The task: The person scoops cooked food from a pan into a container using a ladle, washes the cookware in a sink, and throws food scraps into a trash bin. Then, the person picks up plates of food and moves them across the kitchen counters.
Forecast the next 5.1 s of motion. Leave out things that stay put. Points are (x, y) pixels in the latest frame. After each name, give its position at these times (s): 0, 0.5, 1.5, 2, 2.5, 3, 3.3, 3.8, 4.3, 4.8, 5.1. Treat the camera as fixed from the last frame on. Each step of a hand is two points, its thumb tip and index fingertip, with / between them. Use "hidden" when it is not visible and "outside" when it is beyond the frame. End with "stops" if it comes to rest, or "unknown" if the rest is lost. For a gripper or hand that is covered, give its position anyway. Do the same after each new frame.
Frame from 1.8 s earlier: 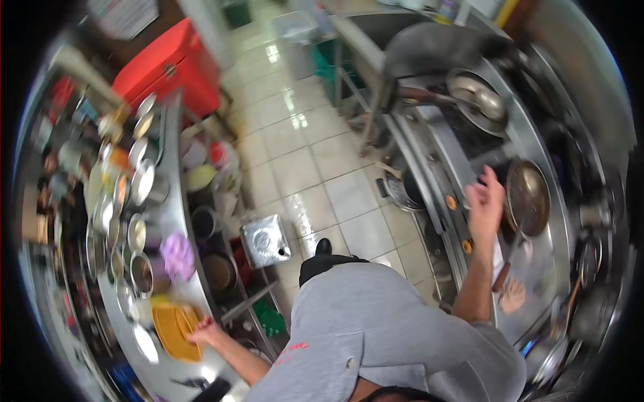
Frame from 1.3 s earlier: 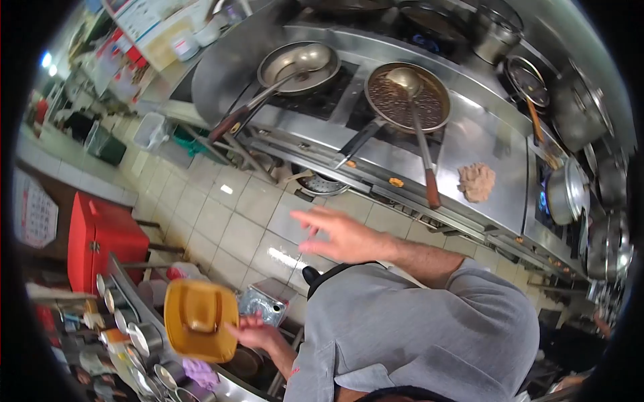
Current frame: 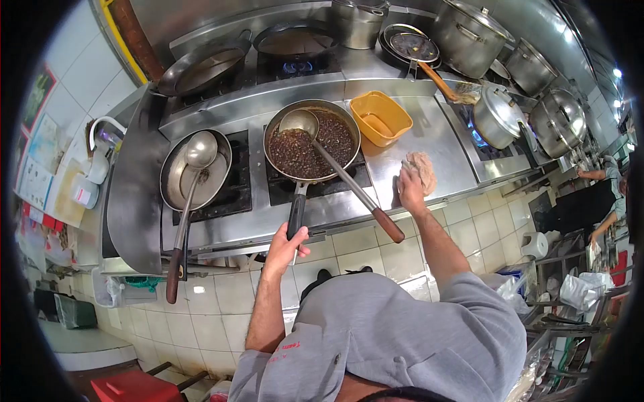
yellow plastic container: (380, 120) (384, 119) (415, 157) stops
black-handled frying pan: (312, 141) (313, 140) (317, 152) (366, 131) (394, 131) (394, 126) (393, 122) (391, 113) (393, 115) (390, 112) (395, 113)
steel ladle with reddish wooden handle: (338, 169) (338, 169) (360, 172) (420, 151) (459, 168) (447, 142) (452, 155) (461, 152) (453, 154) (467, 160) (444, 140)
left hand: (305, 226)/(302, 225) (299, 204)/(312, 205) (334, 242)/(328, 235) (400, 228)/(394, 223) (438, 222)/(429, 215) (435, 219)/(425, 212) (432, 216)/(423, 209) (435, 210)/(425, 202) stops
right hand: (403, 174)/(407, 170) (388, 148)/(389, 133) (415, 232)/(411, 208) (465, 204)/(460, 182) (502, 222)/(497, 204) (490, 195)/(491, 175) (494, 208)/(489, 193) (502, 213)/(501, 193) (496, 206)/(492, 188) (511, 219)/(510, 198) (488, 192)/(486, 173)

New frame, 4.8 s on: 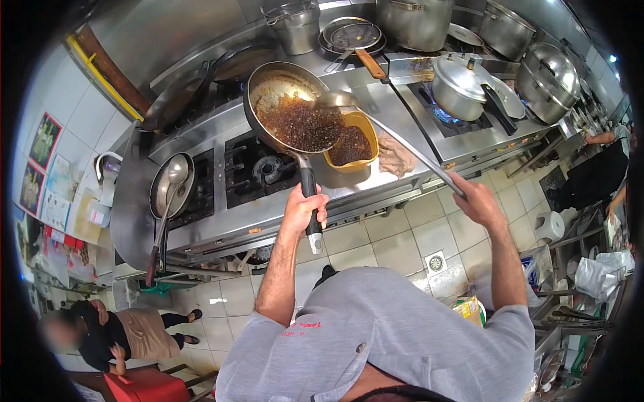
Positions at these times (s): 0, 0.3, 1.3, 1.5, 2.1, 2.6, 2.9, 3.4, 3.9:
black-handled frying pan: (294, 109) (299, 109) (299, 106) (304, 104) (305, 99) (308, 102) (308, 101) (302, 104) (309, 103)
steel ladle with reddish wooden handle: (393, 137) (367, 122) (379, 138) (373, 117) (393, 131) (390, 133) (380, 135) (366, 134) (388, 142)
left hand: (325, 195)/(317, 187) (330, 199)/(321, 190) (331, 198)/(324, 189) (334, 200)/(327, 191) (335, 197)/(327, 188) (333, 202)/(326, 193) (332, 202)/(325, 191) (326, 202)/(320, 195) (334, 205)/(327, 196)
right hand: (459, 196)/(453, 171) (422, 167)/(414, 147) (454, 177)/(440, 154) (430, 165)/(421, 144) (459, 186)/(448, 160) (461, 172)/(443, 153) (442, 182)/(424, 161) (448, 165)/(426, 149) (466, 164)/(447, 154)

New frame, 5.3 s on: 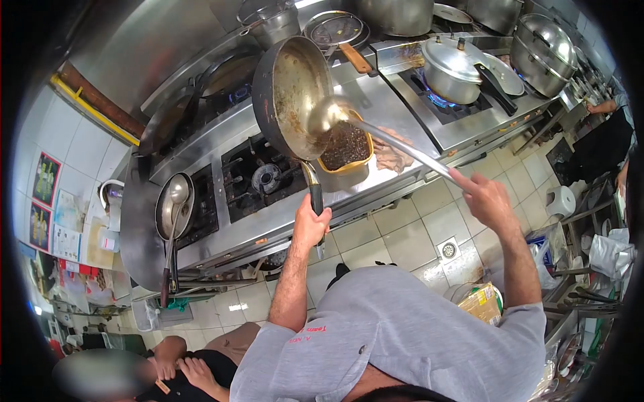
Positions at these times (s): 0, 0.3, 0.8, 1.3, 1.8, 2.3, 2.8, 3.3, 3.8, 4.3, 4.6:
black-handled frying pan: (295, 98) (291, 98) (287, 100) (288, 103) (293, 103) (298, 102) (280, 109) (257, 155) (250, 152) stops
steel ladle with reddish wooden handle: (392, 142) (391, 149) (383, 150) (379, 142) (365, 141) (391, 142) (377, 138) (262, 188) stops
left hand: (329, 207)/(322, 203) (324, 208)/(317, 203) (325, 210)/(318, 205) (328, 209)/(320, 203) (329, 212)/(323, 205) (329, 211)/(322, 204) (331, 204)/(322, 198) (275, 209)/(275, 203) (266, 218)/(254, 210) (266, 271)/(266, 275) (345, 169)/(344, 176)
right hand: (471, 192)/(452, 171) (471, 200)/(453, 177) (460, 204)/(444, 179) (446, 199)/(433, 169) (438, 199)/(424, 173) (480, 186)/(456, 166) (448, 207)/(438, 174) (358, 172)/(360, 165) (360, 158)/(367, 149) (358, 103)/(358, 102) (338, 116)/(339, 117)

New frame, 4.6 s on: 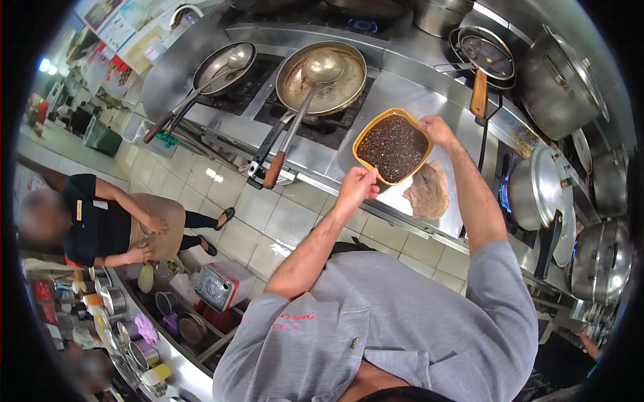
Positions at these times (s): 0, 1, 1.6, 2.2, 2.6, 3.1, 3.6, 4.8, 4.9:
yellow plastic container: (392, 147) (253, 244) (141, 229) (140, 216) (121, 207) (59, 199) stops
black-handled frying pan: (321, 78) (321, 78) (321, 78) (321, 78) (321, 78) (321, 78) (319, 81) (111, 94) (116, 90)
steel ladle with reddish wooden handle: (297, 121) (297, 121) (297, 121) (297, 121) (297, 121) (297, 121) (306, 116) (133, 92) (133, 102)
left hand: (376, 171)/(371, 173) (230, 267)/(229, 265) (127, 249)/(128, 247) (125, 235)/(126, 233) (112, 226)/(109, 225) (156, 174)/(159, 172) (298, 152)/(295, 154) (114, 148)/(113, 149) (116, 141)/(116, 142)
right hand: (418, 122)/(419, 123) (268, 217)/(274, 220) (141, 199)/(146, 196) (141, 182)/(146, 182) (115, 181)/(120, 180) (246, 116)/(254, 84) (289, 164)/(295, 149) (129, 123)/(124, 105) (123, 132)/(127, 113)

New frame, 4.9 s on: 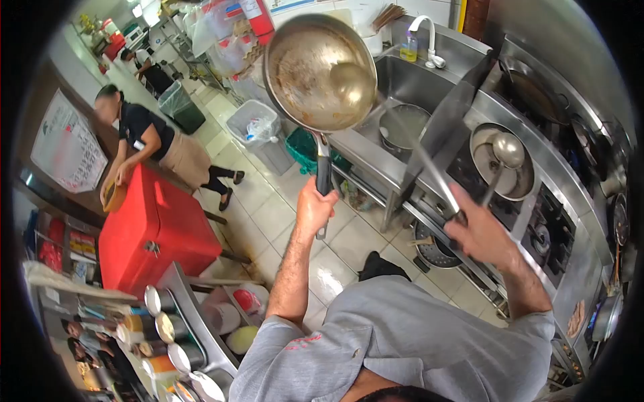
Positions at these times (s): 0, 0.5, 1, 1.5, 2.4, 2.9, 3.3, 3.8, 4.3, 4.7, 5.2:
black-handled frying pan: (320, 73) (366, 96) (382, 120) (408, 116) (412, 127) stops
steel ladle with reddish wooden handle: (408, 139) (372, 107) (378, 105) (403, 105) (370, 101) (381, 107) (386, 106) (391, 119) (395, 118) (396, 112) (383, 114)
left hand: (337, 189)/(329, 186) (339, 151)/(335, 148) (353, 118)/(347, 121) (393, 106)/(392, 110) (368, 101)/(372, 100) (366, 60)/(371, 64) (302, 7)/(307, 4) (395, 78)/(406, 76) (441, 66)/(456, 60) (441, 67)/(453, 62) (421, 78)/(420, 83)
right hand: (453, 227)/(454, 184) (385, 129)/(381, 123) (343, 140)/(369, 131) (370, 131)/(396, 125) (346, 119)/(366, 120) (359, 116)/(374, 123) (366, 110)/(381, 120) (369, 122)/(385, 128) (381, 120)/(387, 133) (384, 110)/(389, 122) (369, 108)/(382, 122)

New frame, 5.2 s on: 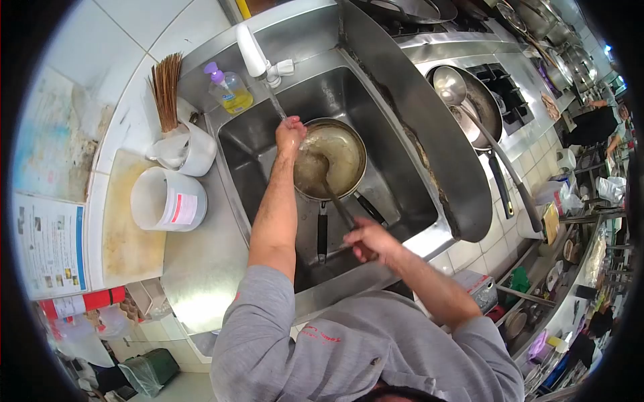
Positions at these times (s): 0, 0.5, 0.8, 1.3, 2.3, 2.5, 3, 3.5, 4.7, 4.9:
steel ladle with reddish wooden handle: (337, 205) (340, 187) (345, 185) (358, 196) (368, 207) (375, 198) (365, 213) (361, 217) (365, 190) (374, 190)
left hand: (296, 111)/(299, 118) (303, 105)/(304, 111) (298, 102)/(298, 111) (297, 109)/(295, 114) (318, 133)/(314, 126) (295, 134)/(295, 135) (312, 129)/(312, 126) (310, 137)/(304, 137) (306, 132)/(306, 134) (314, 128)/(300, 119)
right hand: (348, 234)/(355, 216) (361, 235)/(355, 215) (375, 228)/(369, 206) (397, 241)/(387, 218) (397, 273)/(395, 230) (402, 264)/(397, 221) (399, 270)/(389, 234) (401, 274)/(388, 239) (382, 260)/(379, 239) (396, 258)/(389, 239)

